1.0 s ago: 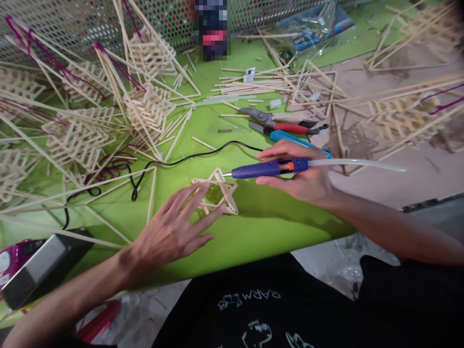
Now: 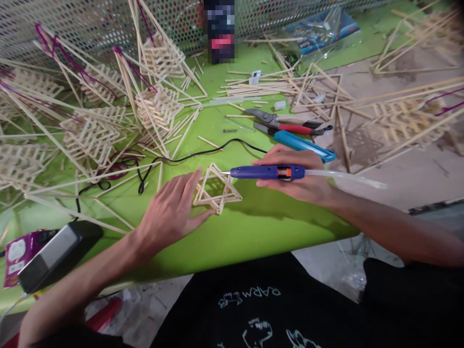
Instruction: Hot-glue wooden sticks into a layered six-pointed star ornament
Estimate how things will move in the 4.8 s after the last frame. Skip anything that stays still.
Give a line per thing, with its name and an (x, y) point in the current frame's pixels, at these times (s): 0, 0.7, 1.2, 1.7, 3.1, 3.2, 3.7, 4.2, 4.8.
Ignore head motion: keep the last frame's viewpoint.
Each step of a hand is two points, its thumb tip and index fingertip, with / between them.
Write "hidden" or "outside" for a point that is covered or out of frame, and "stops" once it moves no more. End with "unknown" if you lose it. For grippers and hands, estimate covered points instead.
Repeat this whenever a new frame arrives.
blue hot glue gun: (267, 173) (265, 161) (250, 154) (240, 164) (241, 165) (241, 165) (239, 167) (239, 169) (237, 165)
left hand: (212, 209)/(203, 169) (209, 208)/(204, 176) (203, 206)/(200, 196) (202, 205)/(201, 199) (211, 218)/(219, 197) (214, 220)/(225, 199) (215, 222)/(227, 201) (213, 220)/(227, 202) (213, 218)/(227, 202)
right hand: (258, 184)/(254, 164) (251, 171)/(252, 156) (239, 166)/(240, 169) (234, 178)/(234, 173) (234, 178)/(237, 172) (234, 177)/(238, 172) (234, 180)/(235, 175) stops

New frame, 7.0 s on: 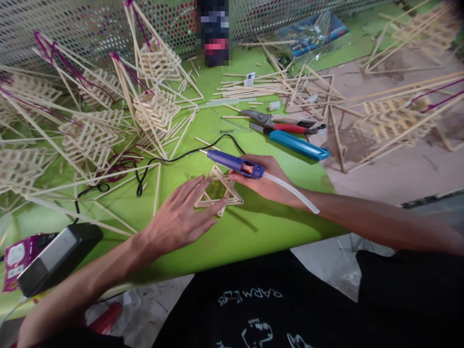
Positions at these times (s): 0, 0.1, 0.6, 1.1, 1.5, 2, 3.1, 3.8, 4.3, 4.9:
blue hot glue gun: (235, 164) (235, 164) (232, 166) (232, 166) (232, 166) (248, 152) (241, 158) (242, 158) (250, 151) (256, 147)
left hand: (211, 218)/(226, 201) (211, 217)/(226, 201) (210, 216)/(226, 201) (210, 217)/(226, 201) (208, 211)/(212, 179) (204, 206)/(205, 174) (213, 208)/(202, 174) (213, 208)/(203, 174) (214, 213)/(204, 176) (211, 211)/(215, 187)
right hand: (230, 177)/(233, 172) (230, 178)/(232, 172) (229, 181)/(229, 171) (228, 181)/(229, 171) (229, 180)/(230, 171) (238, 166)/(239, 164) (235, 171)/(240, 170) (235, 171)/(240, 170) (240, 164)/(242, 162) (245, 159)/(249, 159)

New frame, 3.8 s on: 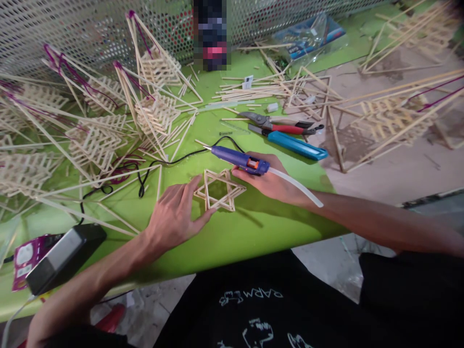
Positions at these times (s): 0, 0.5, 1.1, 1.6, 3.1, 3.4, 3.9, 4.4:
blue hot glue gun: (240, 159) (248, 152) (253, 149) (252, 149) (249, 152) (258, 164) (273, 192) (270, 194)
left hand: (213, 208)/(203, 175) (213, 213)/(203, 177) (211, 211)/(214, 188) (206, 213)/(212, 193) (214, 223)/(226, 197) stops
right hand: (233, 172)/(239, 171) (238, 165)/(240, 163) (243, 160)/(247, 160) (242, 159)/(243, 161) (241, 162)/(244, 162) (243, 173)/(254, 169) (270, 207)/(264, 180) (274, 212)/(261, 182)

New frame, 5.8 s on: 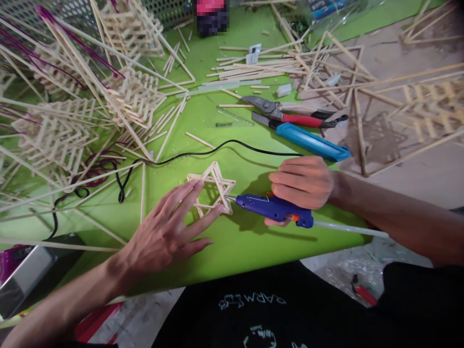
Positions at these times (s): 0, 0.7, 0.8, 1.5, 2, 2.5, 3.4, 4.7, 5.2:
blue hot glue gun: (273, 208) (272, 207) (273, 208) (275, 208) (271, 207) (272, 207) (272, 207) (279, 186) (277, 164)
right hand: (275, 226)/(276, 192) (276, 228)/(275, 192) (276, 227)/(274, 192) (278, 227)/(277, 191) (273, 226)/(273, 191) (273, 217)/(272, 193) (275, 216)/(274, 197) (274, 204)/(268, 182) (265, 176)/(271, 167)

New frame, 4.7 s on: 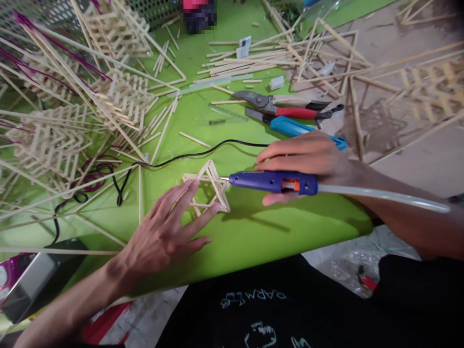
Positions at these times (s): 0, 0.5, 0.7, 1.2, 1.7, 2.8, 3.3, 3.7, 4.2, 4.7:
blue hot glue gun: (273, 182) (269, 160) (263, 158) (256, 147) (248, 144) (249, 147) (253, 150) (252, 154) (255, 158) (255, 155)
right hand: (268, 200)/(262, 178) (258, 172)/(264, 163) (257, 168)/(264, 154) (248, 153)/(265, 144) (237, 139)/(251, 142) (238, 147)/(250, 141) (240, 158)/(253, 143) (240, 167)/(252, 148) (245, 173)/(255, 150) (245, 169)/(254, 148)

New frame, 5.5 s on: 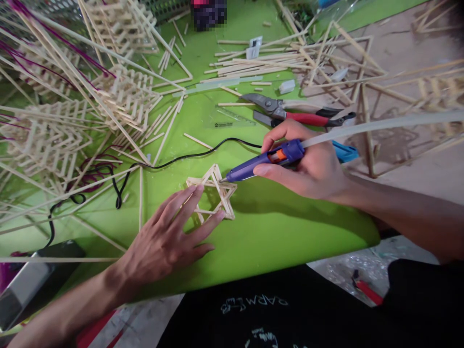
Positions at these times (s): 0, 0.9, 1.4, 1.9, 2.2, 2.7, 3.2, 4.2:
blue hot glue gun: (265, 161) (275, 180) (270, 208) (266, 215) (266, 215) (266, 211) stops
right hand: (253, 178)/(264, 154) (257, 196)/(271, 171) (264, 223)/(274, 203) (262, 220)/(269, 210) (262, 221)/(269, 210) (263, 217)/(272, 206) (265, 224)/(269, 210) (264, 224)/(268, 209)

